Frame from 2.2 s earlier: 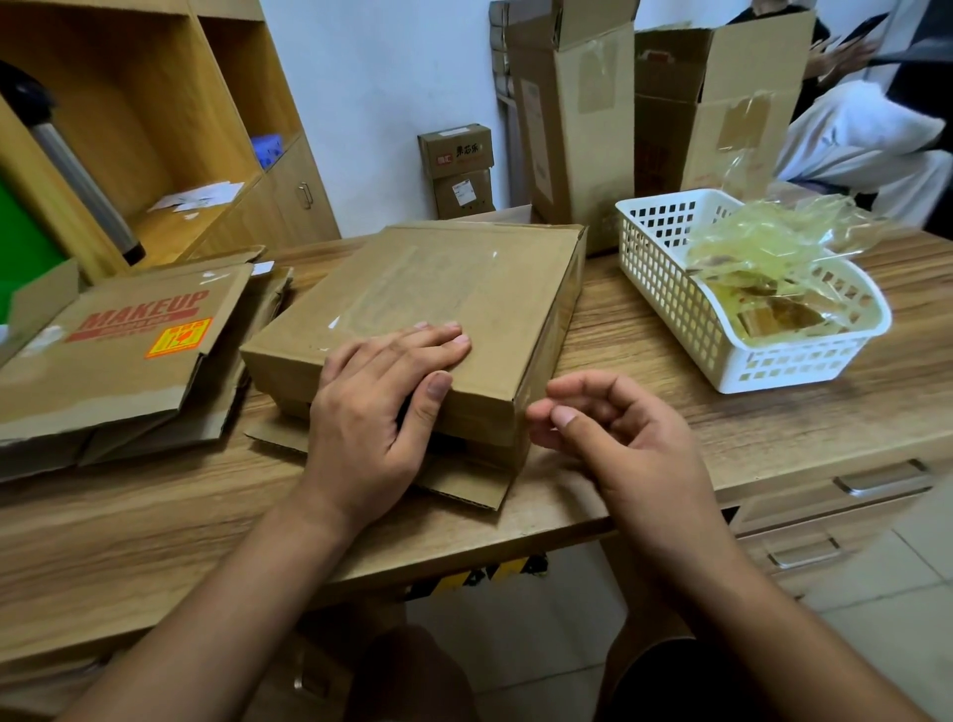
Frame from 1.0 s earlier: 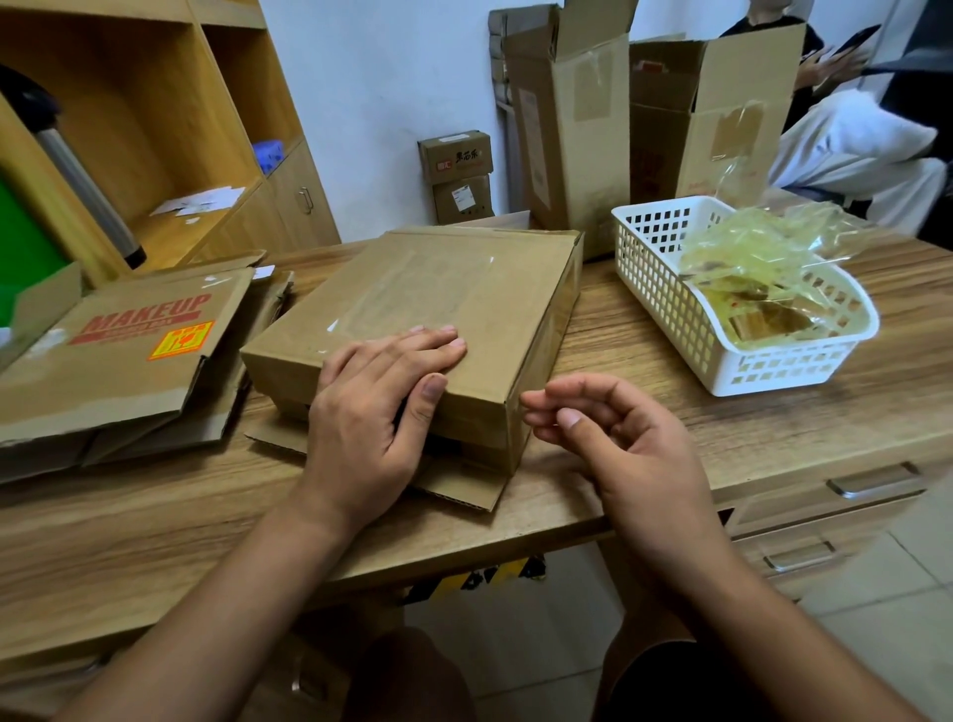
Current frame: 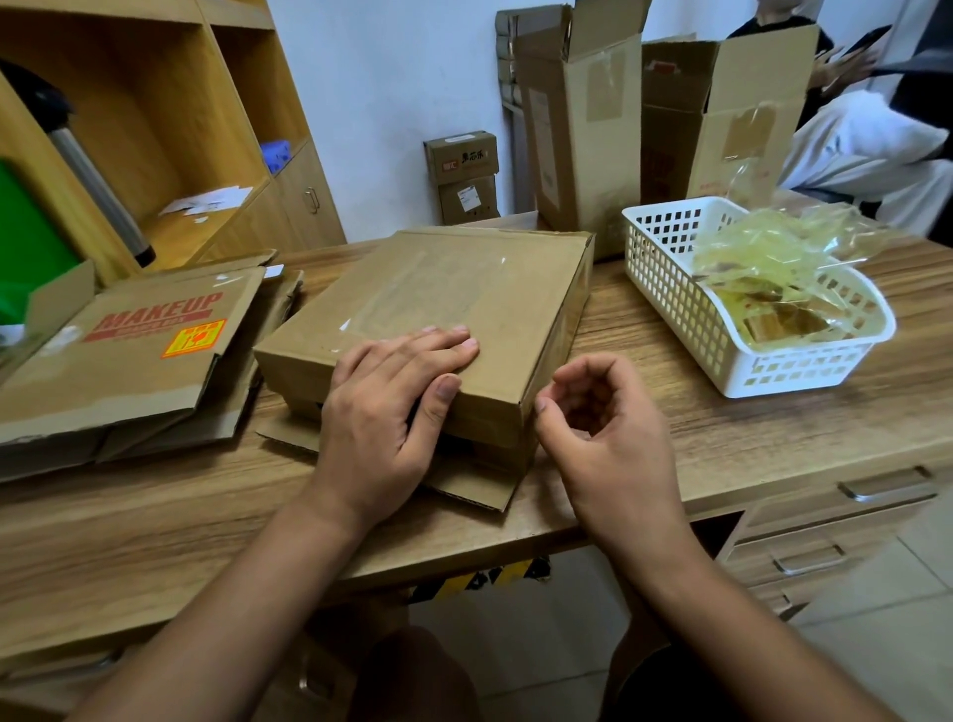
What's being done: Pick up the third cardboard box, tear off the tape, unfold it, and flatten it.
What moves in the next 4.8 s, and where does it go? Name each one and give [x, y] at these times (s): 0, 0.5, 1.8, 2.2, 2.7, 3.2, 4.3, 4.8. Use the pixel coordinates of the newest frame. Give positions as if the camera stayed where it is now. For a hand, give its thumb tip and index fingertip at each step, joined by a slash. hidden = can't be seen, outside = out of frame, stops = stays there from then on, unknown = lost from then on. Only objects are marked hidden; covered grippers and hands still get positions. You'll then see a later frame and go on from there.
shallow plain brown cardboard box: [435, 338] [434, 341] [430, 336] [426, 342] [449, 325] [442, 321] stops
strip of clear packing tape: [533, 408] [539, 428] [467, 462] [534, 428] [572, 391] [396, 512] [781, 252] [795, 201]
left hand: [445, 367]/[469, 337] [447, 366]/[469, 339] [452, 369]/[465, 338] [447, 387]/[452, 344] [479, 408]/[466, 335] [476, 408]/[447, 331] [472, 417]/[442, 328] [473, 419]/[445, 328]
right hand: [533, 402]/[551, 379] [546, 432]/[558, 410] [485, 497]/[479, 497] [568, 431]/[565, 432] [617, 406]/[611, 400] [435, 532]/[408, 529] [786, 261]/[778, 254] [836, 222]/[813, 179]

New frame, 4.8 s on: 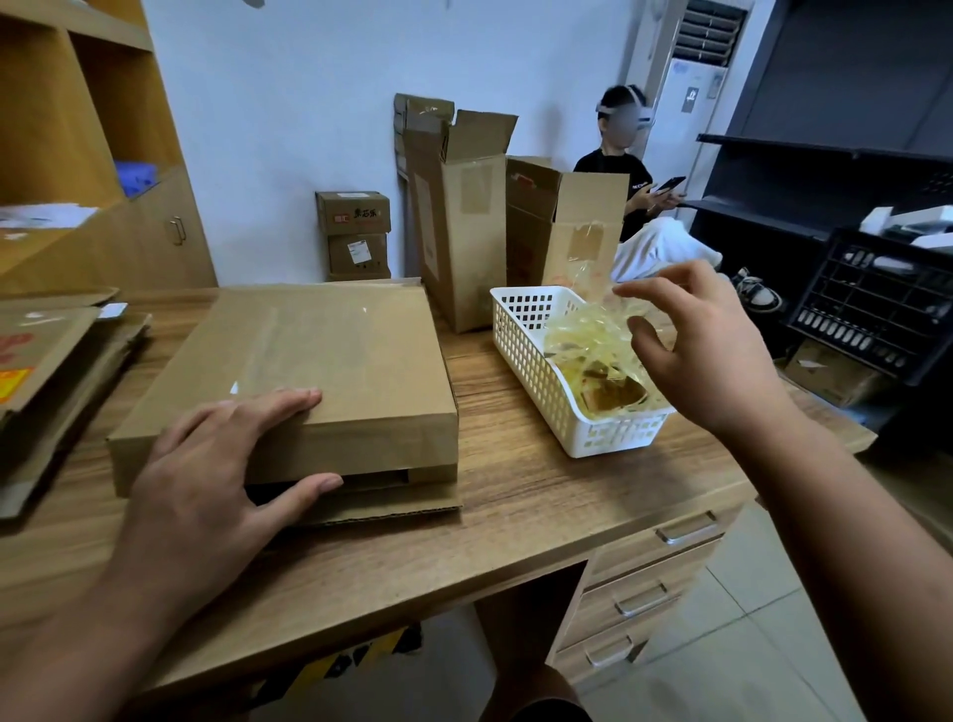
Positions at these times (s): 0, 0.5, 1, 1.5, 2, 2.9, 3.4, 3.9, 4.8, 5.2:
shallow plain brown cardboard box: [310, 381] [309, 381] [309, 380] [309, 380] [311, 380] [314, 371] [316, 361] [315, 361] [307, 364] [325, 365]
strip of clear packing tape: [608, 305] [617, 338] [623, 334] hidden hidden hidden hidden hidden hidden hidden
left hand: [332, 487]/[310, 392] [333, 486]/[310, 395] [334, 486]/[313, 394] [333, 484]/[312, 396] [338, 483]/[323, 398] [288, 434]/[268, 382] [272, 432]/[265, 402] [261, 430]/[255, 401] [260, 425]/[253, 400] [239, 421]/[216, 401]
right hand: [634, 324]/[619, 291] [630, 331]/[619, 337] [629, 330]/[652, 320] [652, 308]/[650, 269] [500, 425]/[486, 374] [460, 420]/[436, 373] [440, 425]/[476, 355] [415, 412]/[465, 369] [485, 438]/[473, 408] [327, 479]/[303, 429]

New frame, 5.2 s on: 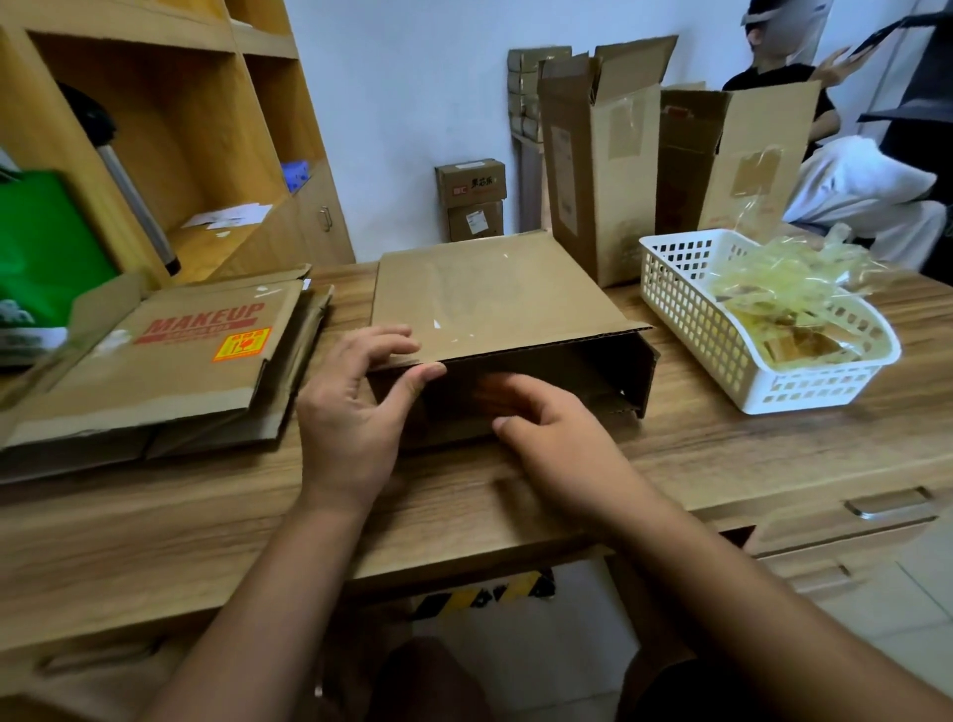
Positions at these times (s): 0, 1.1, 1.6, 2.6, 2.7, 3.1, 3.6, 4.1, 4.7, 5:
shallow plain brown cardboard box: [497, 316] [491, 316] [480, 314] [474, 323] [474, 325] [487, 326] [474, 331] [483, 335] [484, 338] [492, 337]
left hand: [432, 365]/[412, 348] [414, 355]/[419, 344] [409, 345]/[384, 305] [404, 370]/[384, 325] [403, 373]/[382, 326] [443, 388]/[398, 321] [382, 436]/[382, 331] [385, 461]/[369, 329] [369, 459]/[389, 343] [373, 460]/[401, 344]
right hand: [501, 420]/[476, 375] [519, 406]/[479, 390] [563, 313]/[563, 260] [545, 328]/[555, 292] [549, 331]/[557, 291] [566, 335]/[575, 288] [562, 340]/[559, 302] [621, 424]/[584, 302] [622, 433]/[592, 306] [589, 330]/[590, 298]

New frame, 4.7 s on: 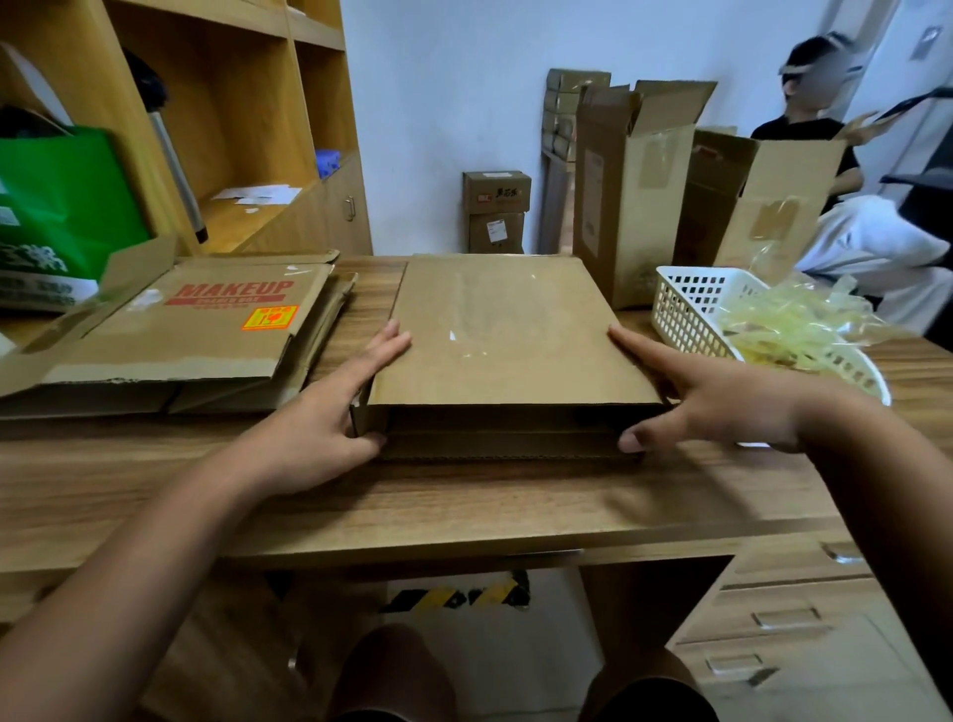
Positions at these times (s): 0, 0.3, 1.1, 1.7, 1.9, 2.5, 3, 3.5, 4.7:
shallow plain brown cardboard box: [503, 339] [511, 340] [512, 341] [523, 364] [522, 373] [515, 393] [528, 405] [560, 393] [526, 384]
left hand: [380, 440]/[413, 333] [383, 441]/[425, 336] [391, 353]/[404, 320] [450, 365]/[450, 321] [412, 355]/[444, 319] [387, 367]/[453, 350] [391, 357]/[458, 337] [561, 482]/[581, 371] [427, 351]/[445, 323]
right hand: [622, 444]/[607, 323] [603, 345]/[606, 315] [608, 351]/[615, 311] [600, 443]/[611, 366] [604, 501]/[590, 425] [697, 407]/[706, 357] [720, 431]/[728, 407] [744, 476]/[789, 472] [733, 454]/[724, 429]

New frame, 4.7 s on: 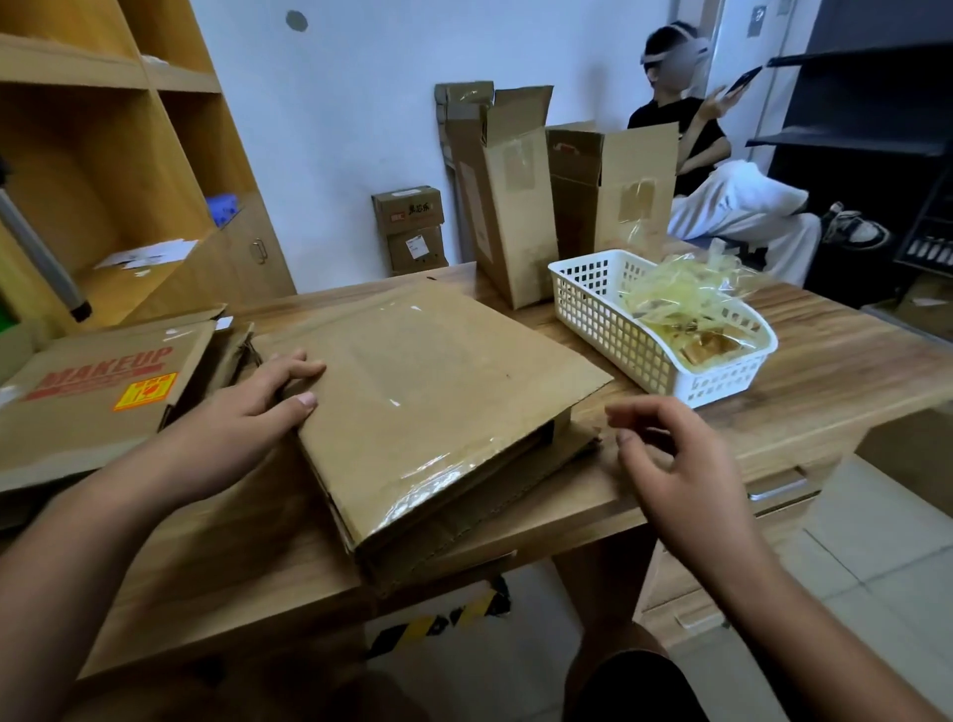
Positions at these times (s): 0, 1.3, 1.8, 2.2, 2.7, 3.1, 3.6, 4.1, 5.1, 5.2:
shallow plain brown cardboard box: [424, 405] [453, 403] [459, 428] [457, 441] [476, 423] [462, 378] [261, 335] [115, 401] [164, 439] [170, 441]
left hand: [312, 395]/[330, 362] [342, 388]/[361, 355] [387, 418]/[388, 382] [397, 434]/[395, 394] [364, 470]/[333, 424] [314, 449]/[294, 404] outside outside outside outside
right hand: [618, 431]/[603, 411] [640, 416]/[597, 365] [532, 408]/[534, 369] [535, 419]/[540, 374] [516, 405]/[554, 382] unknown

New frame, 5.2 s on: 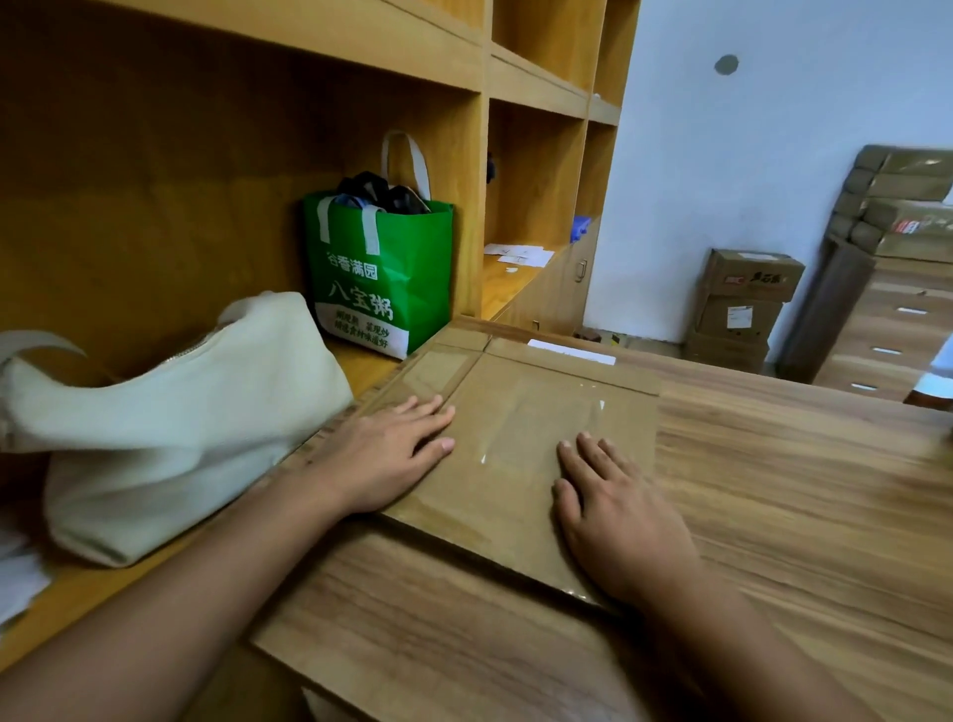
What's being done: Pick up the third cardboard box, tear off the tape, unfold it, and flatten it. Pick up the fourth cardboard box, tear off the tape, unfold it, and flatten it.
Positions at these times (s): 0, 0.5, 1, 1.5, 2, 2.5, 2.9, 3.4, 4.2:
shallow plain brown cardboard box: [514, 451] [508, 448] [508, 445] [491, 453] [492, 427] stops
left hand: [453, 436]/[460, 399] [450, 442]/[456, 401] [450, 441]/[458, 402] [447, 446]/[455, 406] [596, 489]/[631, 429] [830, 701]/[867, 655] [804, 699]/[833, 668] [861, 708]/[906, 701] outside
right hand: [557, 473]/[561, 431] [554, 474]/[556, 435] [552, 475]/[557, 433] [549, 478]/[554, 437] [722, 486]/[715, 415] outside outside outside outside

